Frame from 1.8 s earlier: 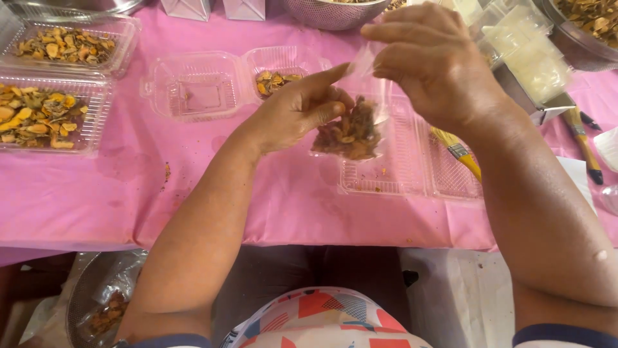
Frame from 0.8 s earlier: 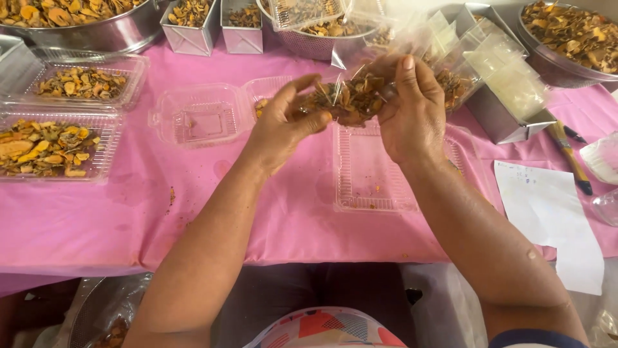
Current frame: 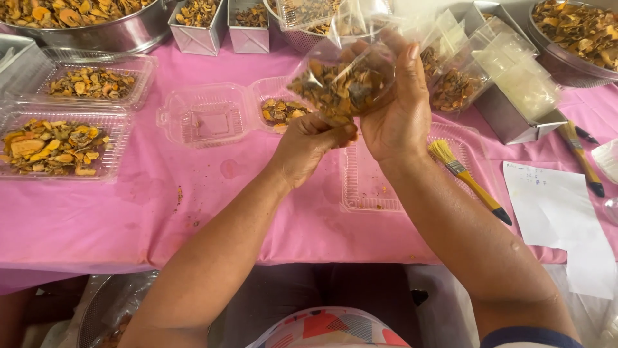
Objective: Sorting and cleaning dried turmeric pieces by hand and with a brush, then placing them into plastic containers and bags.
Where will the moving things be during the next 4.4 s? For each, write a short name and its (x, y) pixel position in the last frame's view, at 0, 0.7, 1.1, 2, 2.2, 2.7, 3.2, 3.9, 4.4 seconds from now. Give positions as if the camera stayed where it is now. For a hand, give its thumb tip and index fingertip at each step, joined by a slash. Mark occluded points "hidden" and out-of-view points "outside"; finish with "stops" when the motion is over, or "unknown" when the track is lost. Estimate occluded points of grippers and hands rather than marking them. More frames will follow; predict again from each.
clear plastic bag of dried turmeric: (348, 75) (375, 79) (341, 115) (358, 124) (392, 85) (351, 92) (370, 107) (465, 73) (442, 79)
left hand: (353, 134)/(354, 130) (322, 102)/(317, 77) (326, 101)/(334, 93) (330, 104)/(345, 87) (354, 139)/(351, 99) (351, 131)/(345, 123) (358, 148)/(365, 130) (369, 192)/(395, 171) (373, 205)/(398, 191)
right hand: (414, 50)/(385, 34) (382, 68)/(380, 71) (354, 116)/(352, 101) (391, 94)/(375, 99) (435, 63)/(413, 65) (380, 88)/(371, 79) (384, 122)/(381, 116) (475, 59)/(482, 67) (443, 80)/(452, 82)

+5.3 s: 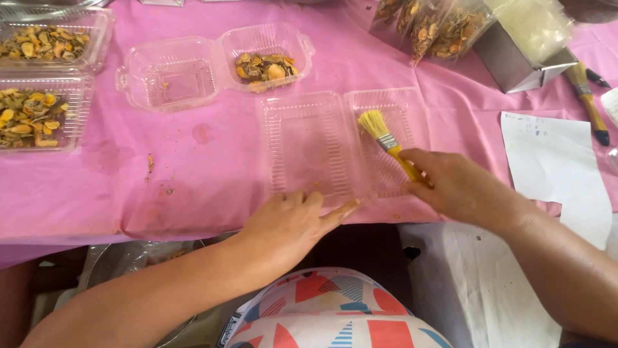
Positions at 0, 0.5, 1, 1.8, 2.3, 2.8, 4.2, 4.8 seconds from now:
large empty clear clamshell container: (346, 147) (340, 158) (313, 200) (285, 52) hidden hidden hidden hidden
small clear clamshell container with turmeric slices: (217, 67) (217, 67) (217, 67) (217, 67) (217, 67) (217, 67) (326, 134) (330, 137)
yellow-handled paintbrush: (398, 155) (401, 143) (411, 134) (403, 131) (392, 114) (392, 122) (462, 114) (473, 125)
left hand: (307, 221)/(360, 196) (345, 221)/(368, 195) (318, 286)/(336, 247) (275, 113)/(296, 104) unknown
right hand: (408, 182)/(400, 154) (436, 159)/(416, 145) (451, 148)/(429, 131) (432, 146)/(416, 132) (404, 152)/(389, 134) (409, 154)/(396, 134) (490, 130)/(478, 107) (493, 141)/(486, 117)

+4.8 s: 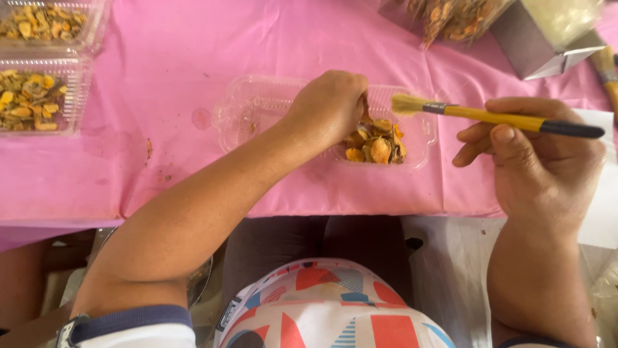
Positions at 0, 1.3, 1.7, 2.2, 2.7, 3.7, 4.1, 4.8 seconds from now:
small clear clamshell container with turmeric slices: (330, 124) (310, 111) (326, 127) (336, 142) stops
yellow-handled paintbrush: (478, 115) (428, 143) (453, 151) (491, 139) (460, 155) (480, 135) (491, 136) (490, 145)
bright orange turmeric slice: hidden hidden hidden (385, 108) (377, 128) (389, 115) (288, 143) (280, 143)
left hand: (353, 100)/(350, 116) (346, 133)/(343, 137) (379, 159)/(367, 154) (384, 107)/(376, 104) (392, 128)/(390, 104) (385, 112)/(389, 74) (289, 132)/(301, 114) (369, 144)/(369, 158)
right hand: (501, 132)/(495, 105) (441, 142)/(439, 137) (470, 144)/(467, 150) (518, 132)/(514, 135) (484, 151)/(486, 149) (523, 133)/(513, 136) (534, 130)/(523, 136) (520, 141)/(514, 143)

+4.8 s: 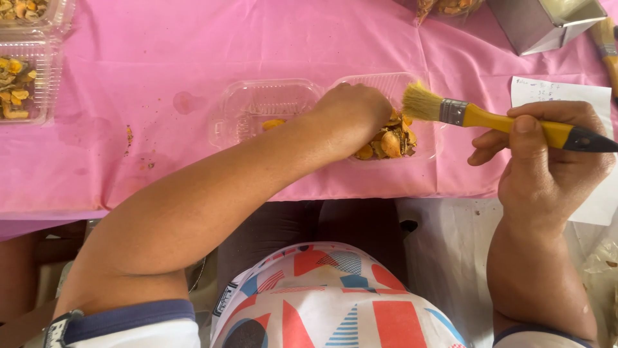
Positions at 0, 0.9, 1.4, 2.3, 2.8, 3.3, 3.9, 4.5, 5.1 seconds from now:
yellow-handled paintbrush: (491, 121) (500, 99) (508, 113) (513, 115) (492, 123) (508, 89) (525, 116) (515, 119) (468, 127)
brownish oval turmeric slice: hidden (384, 104) (346, 105) (287, 108) stops
orange-brown turmeric slice: hidden hidden hidden hidden (385, 93) (391, 83) hidden hidden hidden
left hand: (364, 124)/(364, 139) (372, 105)/(388, 93) (255, 108)/(276, 121) (374, 130)/(381, 124) (377, 92)/(375, 90) (373, 79)/(376, 80) (264, 109)/(282, 119) (356, 107)/(368, 106) (348, 100)/(374, 106)
right hand: (522, 114)/(516, 118) (539, 102)/(525, 100) (553, 111)/(534, 114) (549, 114)/(533, 114) (518, 127)/(511, 123) (559, 90)/(538, 91) (571, 117)/(554, 115) (554, 121)/(537, 118) (494, 128)/(489, 124)

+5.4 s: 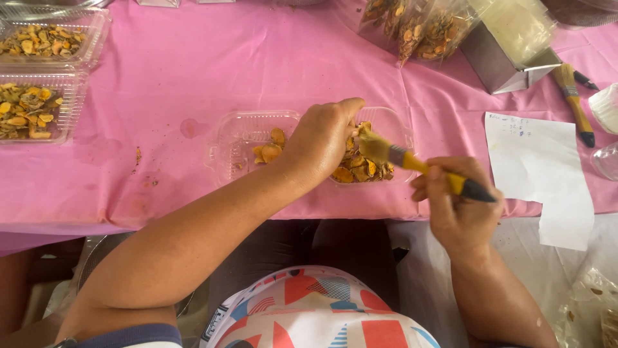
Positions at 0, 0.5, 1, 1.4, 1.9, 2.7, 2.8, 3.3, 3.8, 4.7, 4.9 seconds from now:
yellow-handled paintbrush: (415, 163) (451, 145) (474, 146) (487, 149) (491, 151) (425, 170) (441, 171) (479, 140) (440, 163) (477, 152) (492, 151)
round orange turmeric slice: (364, 133) (369, 133) (273, 156) stops
left hand: (332, 130)/(343, 131) (350, 130)/(372, 92) (245, 131)/(264, 140) (353, 157)/(361, 164) (343, 151)/(353, 148) (358, 127)/(359, 133) (356, 122)/(362, 124) (359, 119)/(369, 113) (355, 122)/(362, 116) (345, 148)/(360, 155) (353, 131)/(365, 145)
right hand: (434, 168)/(429, 167) (487, 143)/(474, 149) (503, 143)/(491, 145) (520, 152)/(511, 151) (525, 154)/(513, 151) (441, 171)/(434, 167) (462, 170)/(456, 168) (523, 148)/(506, 142) (476, 155)/(460, 160) (525, 154)/(502, 150) (540, 158)/(516, 152)

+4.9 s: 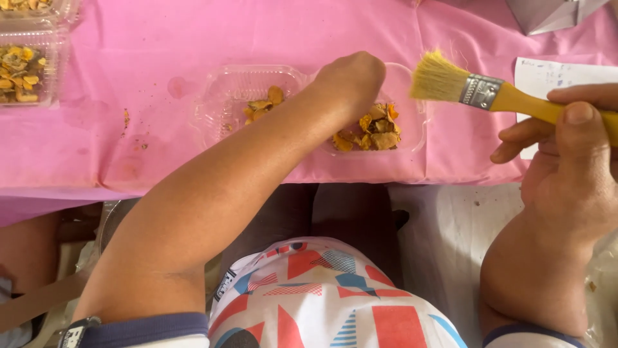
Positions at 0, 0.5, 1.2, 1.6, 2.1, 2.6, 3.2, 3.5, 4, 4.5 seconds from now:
yellow-handled paintbrush: (521, 102) (501, 99) (478, 103) (504, 65) (486, 91) (448, 103) (435, 100) (444, 100) (456, 105) (435, 133)
curled orange turmeric slice: hidden (375, 90) (386, 69) (396, 59) (334, 73) (249, 92) stops
left hand: (357, 86)/(372, 103) (332, 108)/(345, 108) (275, 116)/(278, 117) (264, 130)/(264, 132) (316, 73)/(310, 77) (367, 133)/(359, 137) (362, 111)/(359, 123) (372, 94)/(399, 108) (354, 105)/(364, 105) (351, 78)/(356, 60)
right hand: (583, 107)/(552, 102) (549, 118)/(532, 101) (533, 113)/(501, 113) (557, 120)/(517, 87) (553, 111)/(522, 80) (473, 97)/(467, 97) (441, 112)/(442, 101) (450, 113)/(454, 97) (465, 115)/(465, 101) (449, 129)/(445, 123)

